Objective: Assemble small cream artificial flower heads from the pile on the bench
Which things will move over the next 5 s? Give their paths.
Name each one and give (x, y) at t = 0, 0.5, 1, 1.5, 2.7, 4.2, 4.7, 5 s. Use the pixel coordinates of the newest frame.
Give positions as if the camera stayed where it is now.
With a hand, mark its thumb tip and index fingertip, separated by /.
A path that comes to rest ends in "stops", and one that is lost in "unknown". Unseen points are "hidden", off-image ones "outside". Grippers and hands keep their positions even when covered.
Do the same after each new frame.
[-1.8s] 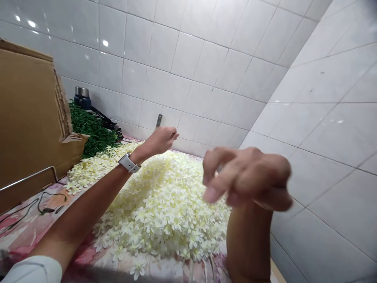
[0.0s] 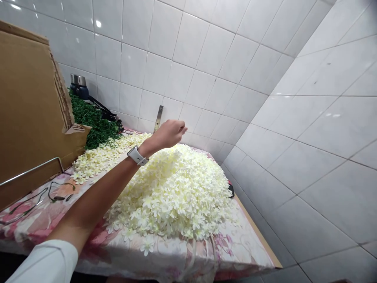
small cream artificial flower: hidden hidden hidden (179, 149) (189, 171) stops
left hand: (187, 129)/(179, 136) (186, 130)/(178, 136) (188, 127)/(186, 131) (190, 153)/(187, 149) (192, 179)/(186, 170) (193, 177)/(188, 172) stops

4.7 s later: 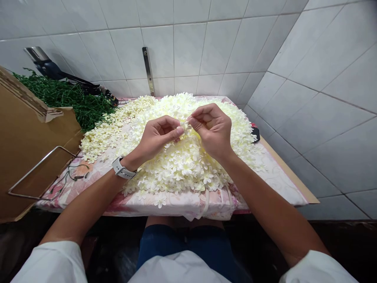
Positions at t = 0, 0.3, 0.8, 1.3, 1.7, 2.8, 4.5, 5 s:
small cream artificial flower: (184, 125) (184, 124) (184, 125) (196, 114) (199, 109) (186, 127) hidden (185, 120)
left hand: (187, 132)/(180, 130) (185, 130)/(178, 128) (184, 129)/(177, 128) (183, 128)/(176, 128) (185, 129)/(176, 129) (189, 135)/(182, 134) (181, 111)/(176, 118) (182, 130)/(177, 132)
right hand: (184, 122)/(193, 116) (189, 120)/(194, 117) (187, 121)/(191, 113) (198, 115)/(200, 111) (198, 109)/(202, 106) (187, 120)/(196, 111) unknown

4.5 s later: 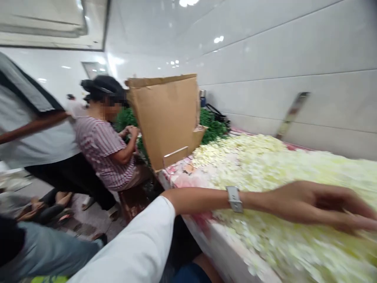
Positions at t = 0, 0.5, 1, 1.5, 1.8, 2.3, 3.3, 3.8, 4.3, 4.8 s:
small cream artificial flower: hidden hidden hidden hidden hidden (354, 184) (242, 133) hidden hidden hidden
left hand: outside outside/(371, 214) outside/(373, 211) outside/(367, 199) outside/(366, 199) (369, 180)/(334, 180) (250, 128)/(244, 132) (244, 139)/(241, 136) (249, 140)/(239, 138) (246, 143)/(241, 139)

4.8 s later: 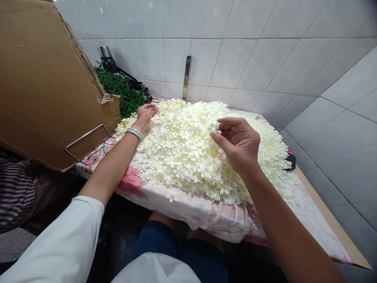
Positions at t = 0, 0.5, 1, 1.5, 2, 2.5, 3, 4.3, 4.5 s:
small cream artificial flower: (216, 128) (216, 128) (216, 127) (214, 131) (209, 132) (214, 129) (216, 128) (221, 124) (221, 124)
left hand: (159, 109)/(154, 106) (157, 112)/(154, 107) (169, 96)/(166, 107) (218, 138)/(208, 137) (207, 126)/(201, 135) (210, 125)/(204, 133) (208, 122)/(204, 130) (185, 98)/(180, 97) (186, 97)/(180, 99)
right hand: (211, 135)/(218, 122) (210, 135)/(217, 123) (211, 134)/(220, 123) (211, 134)/(226, 133) (207, 138)/(221, 130) (209, 138)/(223, 126) (213, 137)/(224, 127) (217, 129)/(228, 123) (217, 130)/(228, 123)

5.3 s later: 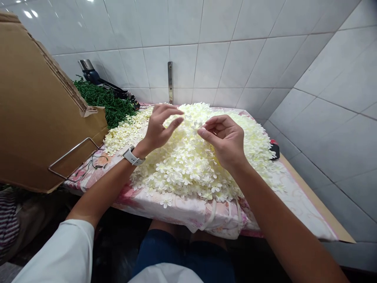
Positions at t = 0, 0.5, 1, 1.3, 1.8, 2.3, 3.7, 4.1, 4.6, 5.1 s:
small cream artificial flower: (200, 127) (194, 131) (200, 125) (201, 125) (192, 131) (196, 130) stops
small cream artificial flower: hidden hidden hidden hidden hidden (189, 125) (184, 121) (171, 108) (165, 109) hidden
left hand: (185, 120)/(185, 114) (192, 131)/(188, 131) (177, 110)/(172, 114) (168, 108)/(166, 97) (194, 136)/(186, 132) (188, 123)/(186, 127) (186, 119)/(181, 122) (170, 102)/(169, 112) (164, 100)/(161, 112) (181, 116)/(181, 114)
right hand: (196, 132)/(207, 125) (192, 140)/(204, 129) (196, 131)/(206, 126) (197, 130)/(206, 126) (190, 139)/(201, 129) (192, 138)/(204, 128) (194, 136)/(205, 126) (196, 131)/(206, 126) (195, 132)/(204, 126) (193, 135)/(206, 125)

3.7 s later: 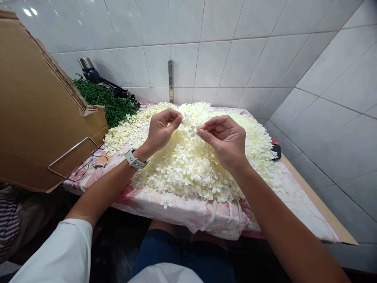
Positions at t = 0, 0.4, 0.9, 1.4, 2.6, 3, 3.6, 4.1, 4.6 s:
small cream artificial flower: (196, 130) (198, 128) (197, 129) (197, 129) (194, 133) (193, 131) (197, 134) (198, 129) (209, 127)
small cream artificial flower: (184, 121) (172, 108) (165, 108) hidden hidden hidden hidden hidden hidden
left hand: (187, 118)/(181, 122) (171, 101)/(169, 112) (164, 99)/(161, 112) (182, 116)/(181, 113) (196, 136)/(190, 133) (194, 128)/(189, 132) (198, 134)/(190, 135) (193, 124)/(190, 130) (181, 107)/(174, 112)
right hand: (195, 136)/(206, 126) (197, 131)/(207, 125) (196, 131)/(205, 126) (194, 135)/(207, 125) (194, 138)/(204, 125) (193, 137)/(201, 124) (197, 142)/(207, 125) (200, 137)/(210, 125) (205, 132)/(216, 126)

